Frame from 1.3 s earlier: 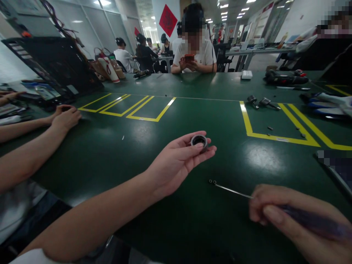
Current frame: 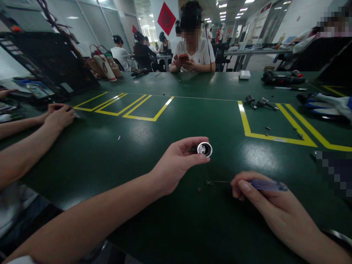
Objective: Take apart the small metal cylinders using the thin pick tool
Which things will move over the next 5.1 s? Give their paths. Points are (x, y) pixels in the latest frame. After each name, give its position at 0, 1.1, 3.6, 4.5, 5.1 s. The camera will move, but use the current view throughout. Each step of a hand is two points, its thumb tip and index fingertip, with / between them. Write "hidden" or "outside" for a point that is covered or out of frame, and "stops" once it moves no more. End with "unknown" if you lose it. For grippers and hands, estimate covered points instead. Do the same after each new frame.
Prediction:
small metal cylinder: (204, 150) (208, 157) (213, 175) (204, 158) (206, 159)
thin pick tool with purple handle: (251, 184) (263, 185) (230, 210) (248, 186) (246, 205)
tiny metal ring: (211, 183) (223, 189) hidden hidden hidden
tiny metal ring: (207, 183) (207, 183) hidden (207, 182) (218, 172)
left hand: (211, 158)/(210, 140) (213, 167)/(214, 147) (218, 181)/(222, 172) (209, 164)/(210, 150) (212, 166)/(213, 151)
right hand: (237, 182)/(232, 192) (246, 182)/(247, 198) (247, 230)/(228, 232) (236, 184)/(231, 191) (248, 216)/(234, 212)

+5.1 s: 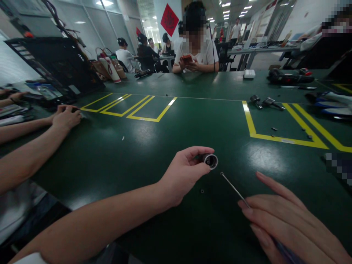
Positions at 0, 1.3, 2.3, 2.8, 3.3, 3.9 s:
small metal cylinder: (210, 161) (203, 155) (209, 161) (216, 170) (215, 174) (208, 152)
thin pick tool with purple handle: (252, 210) (250, 197) (257, 214) (260, 217) (257, 221) (269, 212)
tiny metal ring: (202, 191) (202, 191) (216, 176) hidden hidden hidden
left hand: (216, 168)/(217, 152) (208, 156)/(211, 147) (210, 166)/(211, 153) (219, 177)/(219, 162) (217, 175)/(224, 168) (210, 151)/(214, 145)
right hand: (254, 221)/(240, 216) (239, 194)/(231, 203) (251, 222)/(239, 215) (244, 215)/(230, 205) (243, 216)/(230, 208) (249, 209)/(236, 197)

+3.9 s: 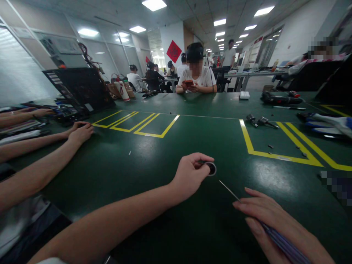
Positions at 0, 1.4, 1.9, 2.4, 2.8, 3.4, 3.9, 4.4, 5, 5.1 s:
small metal cylinder: (210, 168) (209, 137) stops
thin pick tool with purple handle: (263, 224) (227, 144) stops
left hand: (211, 167)/(215, 162) (217, 140)/(212, 140) (221, 143)/(213, 141) (216, 139)/(212, 141) (218, 141)/(213, 141) (217, 140)/(212, 142) (215, 140)/(213, 142) (219, 142)/(214, 141) stops
right hand: (246, 222)/(234, 210) (227, 142)/(224, 143) (230, 142)/(226, 145) (227, 142)/(224, 146) (231, 140)/(228, 144) (229, 141)/(227, 145) (228, 142)/(227, 145) (231, 141)/(228, 144) stops

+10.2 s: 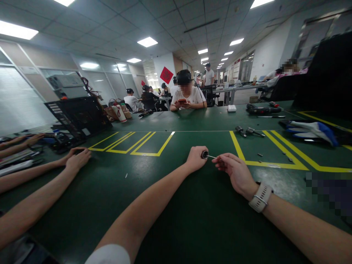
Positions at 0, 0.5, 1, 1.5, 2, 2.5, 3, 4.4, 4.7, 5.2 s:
thin pick tool with purple handle: (217, 158) (219, 161) (219, 162) (218, 163) (225, 161) (220, 161) (221, 163) (221, 162) (222, 163) (220, 162)
right hand: (220, 155)/(219, 159) (218, 158)/(217, 162) (219, 159)/(218, 163) (219, 159)/(218, 163) (221, 157)/(219, 161) (215, 158)/(213, 161) stops

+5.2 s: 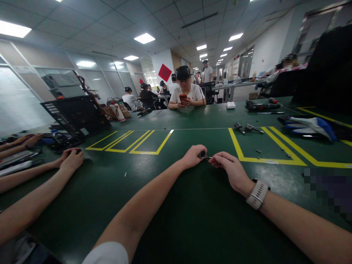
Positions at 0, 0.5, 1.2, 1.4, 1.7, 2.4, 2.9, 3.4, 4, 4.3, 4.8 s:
thin pick tool with purple handle: (217, 159) (216, 156) (216, 158) (215, 158) (215, 157) (219, 157) (223, 158) (226, 156) (218, 159) (216, 161) (214, 161)
right hand: (214, 155)/(212, 160) (216, 154)/(215, 157) (217, 154)/(215, 157) (217, 154)/(216, 157) (218, 153)/(217, 156) (220, 154)/(220, 158) (219, 156)/(218, 159) (224, 153)/(223, 158) (212, 157)/(211, 159) (210, 160)/(208, 161) (208, 161)/(207, 163)

